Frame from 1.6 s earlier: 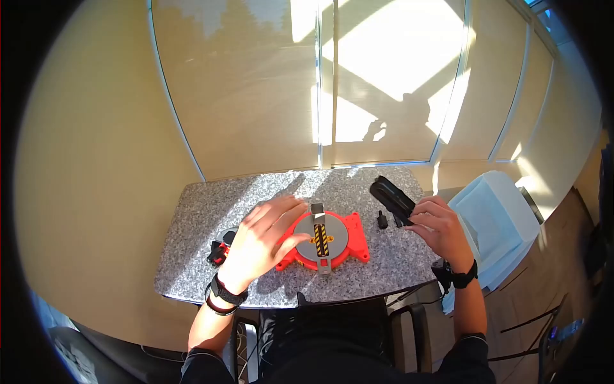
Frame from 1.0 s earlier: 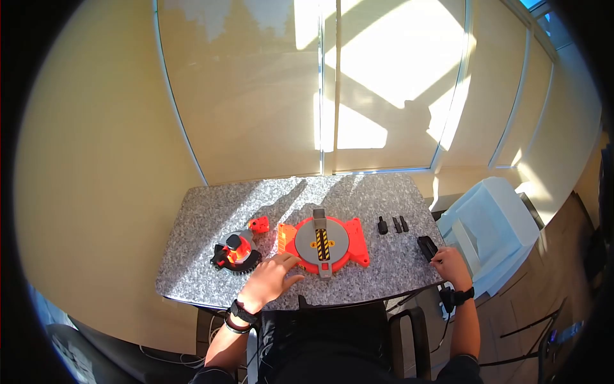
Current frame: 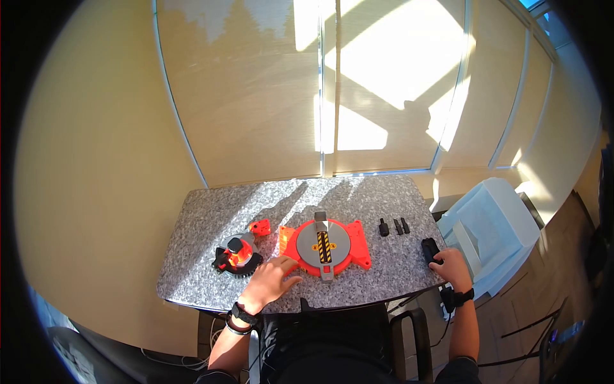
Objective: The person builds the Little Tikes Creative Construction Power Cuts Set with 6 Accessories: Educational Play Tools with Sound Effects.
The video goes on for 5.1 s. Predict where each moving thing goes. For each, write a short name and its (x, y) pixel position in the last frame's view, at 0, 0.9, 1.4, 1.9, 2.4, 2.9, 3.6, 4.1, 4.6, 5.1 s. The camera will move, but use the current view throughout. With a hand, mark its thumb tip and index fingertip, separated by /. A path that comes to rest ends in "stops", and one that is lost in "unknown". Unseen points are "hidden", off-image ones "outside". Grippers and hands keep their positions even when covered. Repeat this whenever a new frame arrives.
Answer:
black toy knob screw: (384, 228) (384, 228) (381, 230) (382, 231) (383, 236) (373, 245) (364, 246) (363, 236) (357, 228) (356, 224)
left hand: (300, 278)/(296, 261) (300, 280)/(295, 263) (304, 270)/(297, 250) (303, 269)/(299, 246) (308, 271)/(306, 243) (297, 265)/(288, 232) (292, 265)/(288, 251) (300, 271)/(291, 260) (305, 275)/(294, 267) (303, 278)/(296, 263)
right hand: (432, 265)/(436, 259) (379, 239)/(382, 227) (374, 237)/(377, 225) (377, 237)/(381, 225) (382, 242)/(380, 229) (372, 251)/(372, 236) (362, 251)/(361, 234) (362, 240)/(359, 225) (357, 232)/(352, 218) (356, 228)/(351, 217)

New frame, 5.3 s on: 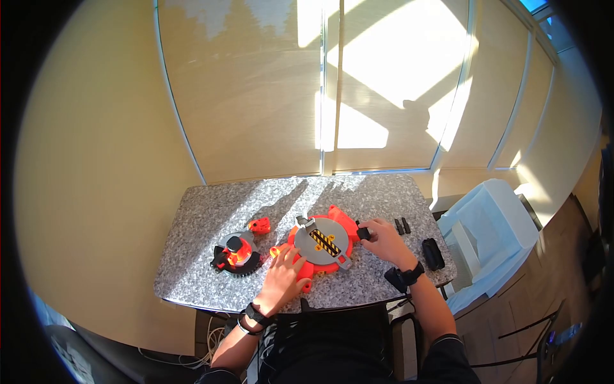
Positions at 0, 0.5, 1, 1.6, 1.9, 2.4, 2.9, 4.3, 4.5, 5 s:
black toy knob screw: (364, 233) (364, 270) (359, 277) (356, 277) (356, 277) (356, 276) (355, 278) (354, 280) stops
left hand: (308, 278)/(305, 255) (306, 279)/(309, 257) (303, 280)/(308, 258) (307, 280)/(308, 258) (313, 271)/(314, 253) (331, 266)/(346, 255) (330, 268)/(345, 258) (332, 271)/(343, 260) (331, 272)/(343, 261) (329, 273)/(341, 246)
right hand: (363, 239)/(360, 225) (366, 278)/(362, 263) (361, 285)/(357, 270) (356, 287)/(355, 271) (356, 285)/(356, 270) (357, 283)/(356, 269) (354, 285)/(355, 270) (351, 286)/(352, 271) stops

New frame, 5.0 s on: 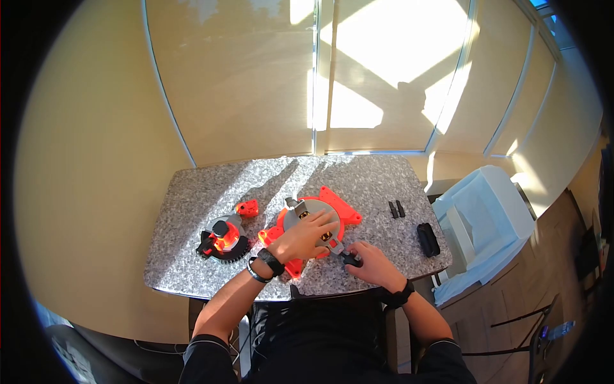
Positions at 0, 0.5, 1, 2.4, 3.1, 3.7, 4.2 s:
orange toy saw base with gray turntable: (313, 225) (319, 228) (318, 230) stops
black toy knob screw: (352, 260) (355, 263) (353, 266) (332, 278) (333, 276) (335, 275) (342, 273)
left hand: (326, 249)/(338, 222) (317, 256)/(313, 223) (309, 264)/(291, 221) (301, 257)/(307, 220) (305, 251)/(304, 221) (308, 251)/(302, 221) (310, 253)/(302, 223)
right hand: (347, 265)/(349, 249) (351, 270)/(347, 243) (351, 272)/(346, 244) (326, 286)/(339, 267) (327, 285)/(340, 262) (330, 284)/(341, 261) (336, 283)/(345, 257)

